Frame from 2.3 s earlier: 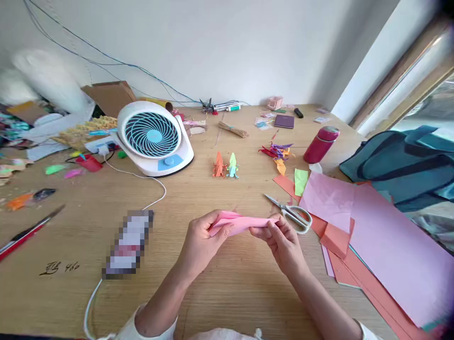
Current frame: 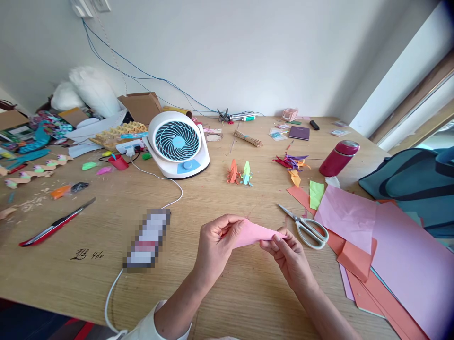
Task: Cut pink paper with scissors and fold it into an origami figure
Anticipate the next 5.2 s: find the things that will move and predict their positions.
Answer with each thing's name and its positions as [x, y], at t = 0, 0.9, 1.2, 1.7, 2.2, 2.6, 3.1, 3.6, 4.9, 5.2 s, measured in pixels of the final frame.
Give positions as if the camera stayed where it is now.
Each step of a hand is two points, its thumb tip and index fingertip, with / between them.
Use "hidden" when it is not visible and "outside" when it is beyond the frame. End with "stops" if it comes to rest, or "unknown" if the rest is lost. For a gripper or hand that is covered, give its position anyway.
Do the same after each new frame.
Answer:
folded pink paper: [253, 233] [265, 254] [273, 257] [273, 240] [274, 237] [275, 235] [272, 231] [273, 230] [254, 262] [253, 263]
left hand: [245, 222]/[248, 228] [265, 236]/[269, 234] [273, 242]/[272, 243] [246, 234]/[248, 224] [239, 226]/[241, 220] [241, 226]/[243, 222] [242, 227]/[247, 224] [237, 225]/[244, 227] [250, 222]/[252, 226] [251, 224]/[257, 227]
right hand: [275, 236]/[278, 241] [274, 240]/[272, 234] [278, 240]/[277, 244] [306, 231]/[305, 232] [308, 234]/[308, 234] [310, 234]/[310, 233] [311, 233]/[311, 233] [310, 234]/[309, 235] [280, 272]/[267, 263] [278, 272]/[268, 266]

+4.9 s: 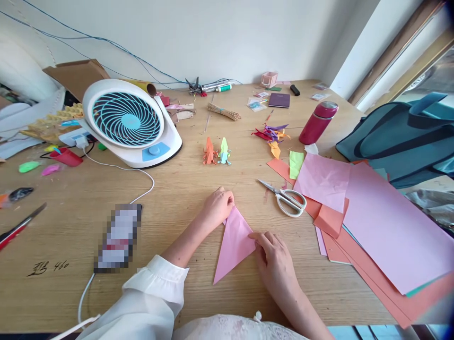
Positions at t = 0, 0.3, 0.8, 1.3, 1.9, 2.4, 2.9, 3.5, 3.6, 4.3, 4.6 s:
folded pink paper: [235, 241] [235, 242] [244, 235] [246, 234] [246, 232] [240, 242] [240, 246] [240, 245] [241, 246] [242, 243] [245, 244]
left hand: [229, 203]/[232, 206] [231, 204]/[237, 207] [245, 234]/[240, 214] [246, 237]/[241, 214] [245, 233]/[242, 212] [242, 229]/[239, 207] [244, 232]/[238, 206] [246, 232]/[240, 207] [246, 232]/[239, 206] [245, 232]/[239, 207] [253, 231]/[240, 206]
right hand: [261, 246]/[248, 240] [259, 245]/[250, 242] [259, 255]/[247, 243] [264, 260]/[250, 245] [263, 261]/[250, 245] [258, 247]/[248, 234] [248, 226]/[237, 210] [254, 232]/[245, 220] [257, 234]/[247, 222] [273, 248]/[258, 234] [277, 255]/[259, 240]

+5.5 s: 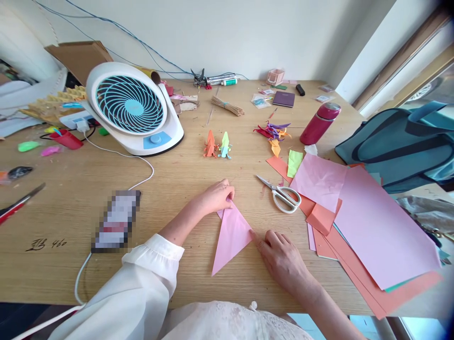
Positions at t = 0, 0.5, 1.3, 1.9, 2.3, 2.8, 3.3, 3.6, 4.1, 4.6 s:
folded pink paper: [231, 233] [236, 241] [226, 201] [229, 226] [232, 237] [233, 238] [233, 234] [233, 235] [232, 235] [229, 216]
left hand: [230, 205]/[230, 202] [225, 215]/[224, 208] [209, 195]/[215, 199] [235, 242]/[243, 235] [235, 242]/[245, 219] [236, 242]/[245, 218] [238, 242]/[245, 216] [237, 241]/[245, 216] [236, 243]/[243, 222] [232, 251]/[248, 237]
right hand: [263, 247]/[251, 233] [264, 247]/[255, 235] [269, 245]/[259, 232] [255, 248]/[246, 235] [245, 235]/[241, 224] [243, 238]/[242, 226] [249, 263]/[243, 247] [252, 281]/[244, 261] [256, 298]/[245, 289] [257, 235]/[246, 222]

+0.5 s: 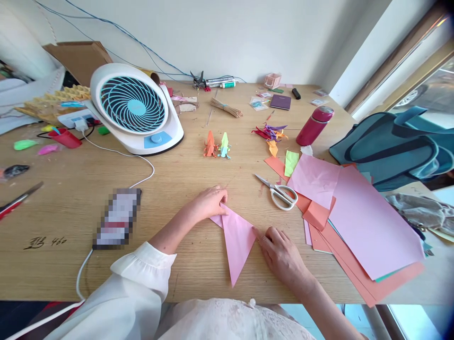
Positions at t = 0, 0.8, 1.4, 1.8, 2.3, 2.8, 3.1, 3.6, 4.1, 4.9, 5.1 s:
folded pink paper: [236, 237] [228, 196] [229, 223] [233, 233] [233, 234] [233, 230] [233, 232] [232, 232] [230, 213] [225, 212] [225, 224]
left hand: [225, 212]/[224, 205] [213, 190]/[218, 194] [236, 238]/[242, 231] [236, 238]/[245, 215] [236, 238]/[245, 215] [238, 238]/[245, 213] [237, 237]/[244, 213] [236, 239]/[243, 218] [232, 246]/[248, 232] [209, 228]/[218, 223] [205, 223]/[216, 220]
right hand: [263, 242]/[254, 231] [268, 240]/[258, 228] [254, 242]/[245, 231] [245, 231]/[241, 220] [243, 235]/[242, 223] [248, 257]/[243, 243] [252, 274]/[244, 256] [256, 290]/[246, 282] [256, 230]/[246, 218] [238, 247]/[229, 230] [230, 266]/[220, 251]

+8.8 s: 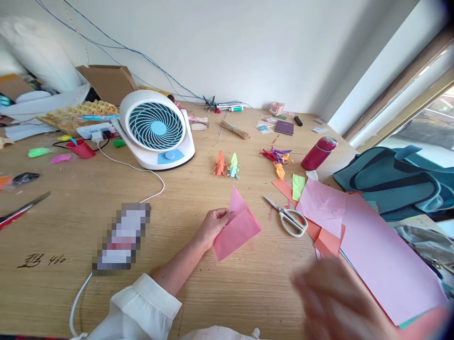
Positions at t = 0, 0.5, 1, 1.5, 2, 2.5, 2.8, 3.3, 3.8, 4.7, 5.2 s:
folded pink paper: [236, 227] [237, 230] [236, 234] [239, 235] [239, 233] [240, 232] [242, 226] [241, 217] [240, 218] stops
left hand: [237, 212]/[233, 222] [233, 214]/[226, 227] [232, 214]/[230, 220] [227, 208]/[222, 221] [220, 204]/[220, 213] [217, 201]/[225, 204] [238, 219]/[231, 229] [241, 225]/[235, 228] [238, 224]/[234, 232] [234, 216]/[235, 211] [236, 218]/[231, 222]
right hand: [286, 296]/[285, 273] [247, 226]/[245, 237] [240, 237]/[238, 240] [240, 236]/[248, 246] [240, 235]/[249, 244] [239, 235]/[249, 244] [243, 231]/[247, 240] [242, 231]/[243, 239] [250, 227]/[243, 233] [244, 227]/[246, 238] [243, 229]/[245, 239]

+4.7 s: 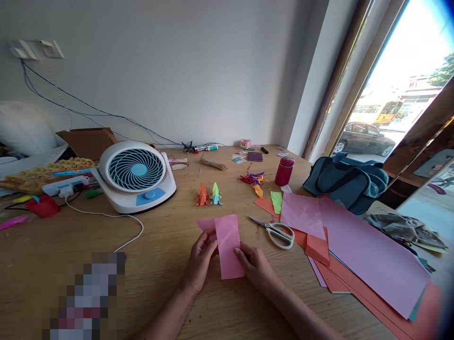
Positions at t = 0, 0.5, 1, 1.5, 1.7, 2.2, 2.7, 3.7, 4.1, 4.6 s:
folded pink paper: [227, 241] [225, 243] [219, 241] [214, 238] [215, 238] [205, 230] [199, 224] stops
white-handled scissors: [273, 230] [273, 230] [270, 226] [268, 228] [261, 225] [247, 244] [239, 262] stops
left hand: [220, 238]/[221, 234] [223, 240]/[220, 248] [216, 236]/[213, 244] [211, 234]/[208, 234] [208, 234]/[207, 236] [198, 227]/[195, 228] [191, 227]/[187, 228] [198, 226]/[194, 227] [206, 231]/[200, 221] [205, 231]/[199, 220]
right hand: [233, 249]/[238, 263] [233, 252]/[237, 264] [276, 228]/[274, 222] [272, 234]/[275, 232] [263, 232]/[264, 233] [240, 246]/[245, 254] [239, 259]/[234, 283] [239, 260]/[231, 283] stops

